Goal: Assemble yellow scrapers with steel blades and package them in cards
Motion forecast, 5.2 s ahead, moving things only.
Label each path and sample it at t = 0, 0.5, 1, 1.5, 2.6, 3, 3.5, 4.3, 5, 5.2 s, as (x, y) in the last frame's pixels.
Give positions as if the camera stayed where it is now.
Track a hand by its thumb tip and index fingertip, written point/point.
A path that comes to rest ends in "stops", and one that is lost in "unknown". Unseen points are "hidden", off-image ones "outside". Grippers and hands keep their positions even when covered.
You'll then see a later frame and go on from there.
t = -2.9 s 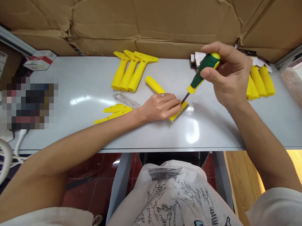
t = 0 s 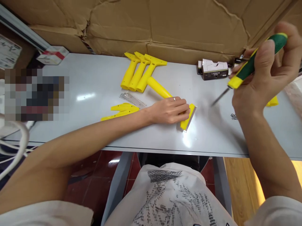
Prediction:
green and yellow screwdriver: (246, 70) (210, 102) (215, 104) stops
yellow scraper with steel blade: (172, 100) (170, 101) (171, 96) (168, 97) (184, 92) (185, 86) (181, 84) (162, 70) (159, 73) (160, 74)
black and white packaging card: (215, 70) (215, 70) (215, 70) (215, 70) (215, 70) (215, 70) (217, 73) (225, 76) (204, 98) (194, 103)
left hand: (187, 111)/(183, 113) (186, 105)/(190, 107) (179, 99)/(196, 91) (179, 105)/(197, 97) (179, 99)/(187, 86) (179, 96)/(180, 84) (176, 91)/(178, 80) (167, 72)/(167, 79) (165, 63)/(164, 72) (168, 64)/(164, 74)
right hand: (250, 51)/(262, 38) (198, 91)/(200, 88) (201, 84)/(198, 93) (197, 96)/(199, 98) (206, 86)/(204, 91) (216, 80)/(215, 62) (214, 79)/(216, 62) (227, 70)/(221, 58) (199, 106)/(201, 74) (185, 121)/(181, 93)

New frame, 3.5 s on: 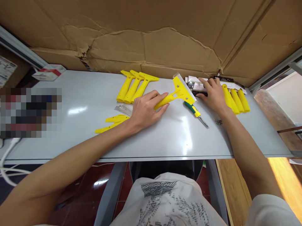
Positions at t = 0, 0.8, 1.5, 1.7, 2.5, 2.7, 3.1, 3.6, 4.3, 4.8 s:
yellow scraper with steel blade: (171, 97) (154, 86) (152, 88) (152, 90) (152, 89) (151, 89) (154, 92) (150, 89) (148, 91) (148, 89)
black and white packaging card: (200, 88) (201, 92) (184, 109) (179, 113) (174, 120) (174, 118) (176, 119) (169, 120) (172, 107) (172, 108)
left hand: (167, 103)/(168, 93) (158, 88)/(159, 94) (157, 81)/(156, 88) (159, 82)/(156, 90) (159, 83)/(156, 89) (157, 82)/(155, 89) (160, 85)/(157, 92) (156, 83)/(154, 89) (165, 93)/(159, 98) (159, 91)/(158, 95)
right hand: (199, 92)/(199, 79) (204, 87)/(201, 77) (185, 115)/(185, 90) (175, 129)/(171, 105) (176, 124)/(169, 112) (175, 123)/(171, 112) (178, 125)/(173, 114) (175, 125)/(168, 118) (172, 116)/(173, 101) (169, 113)/(171, 102)

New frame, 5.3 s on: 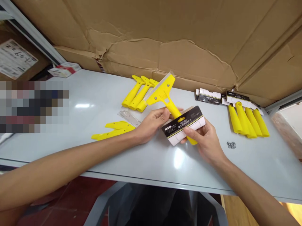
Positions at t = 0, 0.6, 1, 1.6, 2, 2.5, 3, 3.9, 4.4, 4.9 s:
yellow scraper with steel blade: (173, 108) (175, 99) (172, 103) (170, 107) (166, 105) (173, 105) (171, 106) (174, 108) (188, 126) (267, 110)
black and white packaging card: (184, 125) (185, 115) (184, 117) (182, 115) (181, 113) (185, 119) (183, 112) (165, 88) (180, 115) (267, 92)
left hand: (176, 114)/(182, 114) (178, 113)/(177, 117) (182, 121)/(180, 116) (185, 123)/(184, 118) (183, 121)/(178, 112) (186, 125)/(181, 118) (182, 119)/(178, 112) (163, 88)/(155, 85) (179, 113)/(169, 105) (170, 111)/(168, 109)
right hand: (182, 130)/(187, 120) (183, 126)/(180, 122) (181, 129)/(177, 126) (184, 128)/(183, 119) (185, 124)/(181, 121) (186, 127)/(181, 129) (188, 122)/(182, 122) (186, 125)/(182, 120) (189, 135)/(176, 114) (261, 106)/(267, 91)

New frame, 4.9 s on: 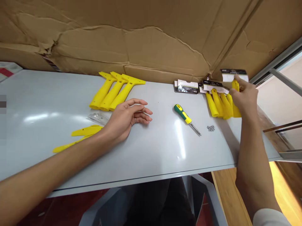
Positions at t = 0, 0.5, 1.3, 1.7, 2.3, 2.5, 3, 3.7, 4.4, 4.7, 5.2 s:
yellow scraper with steel blade: (236, 93) (227, 100) (224, 102) stops
black and white packaging card: (235, 76) (219, 85) (219, 90) stops
yellow T-shaped scraper handle: (125, 92) (125, 92) (129, 92) (134, 83) (157, 99) (160, 103) (162, 103) (149, 118) stops
steel scraper blade: (98, 117) (98, 117) (98, 117) (98, 117) (98, 117) (98, 117) (98, 117) (123, 118) (157, 111) (158, 115) (161, 112)
left hand: (147, 106)/(145, 104) (147, 104)/(146, 103) (133, 99)/(127, 99) (135, 93)/(134, 86) (142, 106)/(149, 96) (140, 108)/(149, 100) (135, 100)/(136, 97) (127, 122)/(123, 115) (158, 111)/(149, 109) (162, 115)/(150, 114) (159, 117)/(154, 110)
right hand: (231, 90)/(235, 75) (222, 94)/(223, 88) (187, 102)/(184, 100) (183, 108)/(179, 102) (186, 107)/(182, 98) (183, 109)/(177, 97) (181, 110)/(178, 110) (164, 131)/(159, 130) (171, 115)/(170, 114) (168, 119)/(165, 116) (174, 114)/(174, 110)

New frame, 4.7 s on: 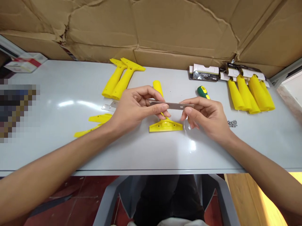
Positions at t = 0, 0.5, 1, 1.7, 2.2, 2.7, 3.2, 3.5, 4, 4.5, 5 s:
yellow T-shaped scraper handle: (162, 109) (162, 109) (162, 109) (162, 109) (163, 111) (166, 93) (170, 99) (168, 99) (159, 108) (153, 110) (142, 100)
steel scraper blade: (171, 105) (176, 101) (174, 104) (172, 111) (192, 98) (203, 92) (194, 96) (194, 95) (189, 104) (182, 106) (171, 97)
left hand: (176, 106)/(162, 104) (171, 108)/(166, 99) (169, 105)/(166, 91) (170, 107)/(168, 98) (158, 106)/(169, 106) (154, 99)/(162, 90) (158, 104)/(167, 97) (159, 105)/(165, 97) (160, 111)/(184, 108) (155, 111)/(177, 106) (148, 103)/(169, 96)
right hand: (182, 111)/(179, 107) (190, 105)/(189, 100) (186, 107)/(186, 101) (175, 120)/(178, 122) (182, 112)/(190, 114) (194, 106)/(196, 78) (187, 109)/(191, 100) (187, 106)/(190, 108) (181, 117)/(184, 110) (202, 92)/(200, 85) (190, 109)/(184, 111)

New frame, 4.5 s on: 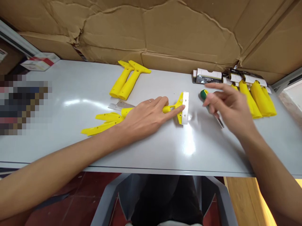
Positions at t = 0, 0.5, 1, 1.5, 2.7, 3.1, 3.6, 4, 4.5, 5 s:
yellow T-shaped scraper handle: (157, 110) (147, 100) (127, 79) (146, 96) (156, 121) (155, 120) (154, 121) (155, 121) (155, 121) (157, 118)
steel scraper blade: (185, 108) (175, 98) (156, 68) (173, 90) (183, 123) (183, 123) (183, 123) (186, 123) (186, 123) (190, 119)
yellow blade cover plate: (109, 125) (107, 126) (106, 127) (163, 109) (189, 119) (189, 119) (186, 118) (184, 121) (181, 120) (185, 116)
left hand: (158, 111)/(180, 108) (152, 103)/(172, 98) (136, 79)/(153, 67) (150, 98)/(168, 91) (169, 123)/(182, 120) (169, 123)/(178, 122) (169, 125)/(177, 123) (170, 123)/(176, 123) (169, 122)/(177, 122) (170, 120)/(180, 119)
right hand: (205, 95)/(204, 88) (193, 111)/(187, 112) (124, 132)/(113, 128) (177, 102)/(171, 103) (188, 126)/(184, 117) (185, 137)/(182, 119) (183, 136)/(184, 121) (180, 140)/(182, 124) (186, 130)/(180, 127) (190, 115)/(190, 108)

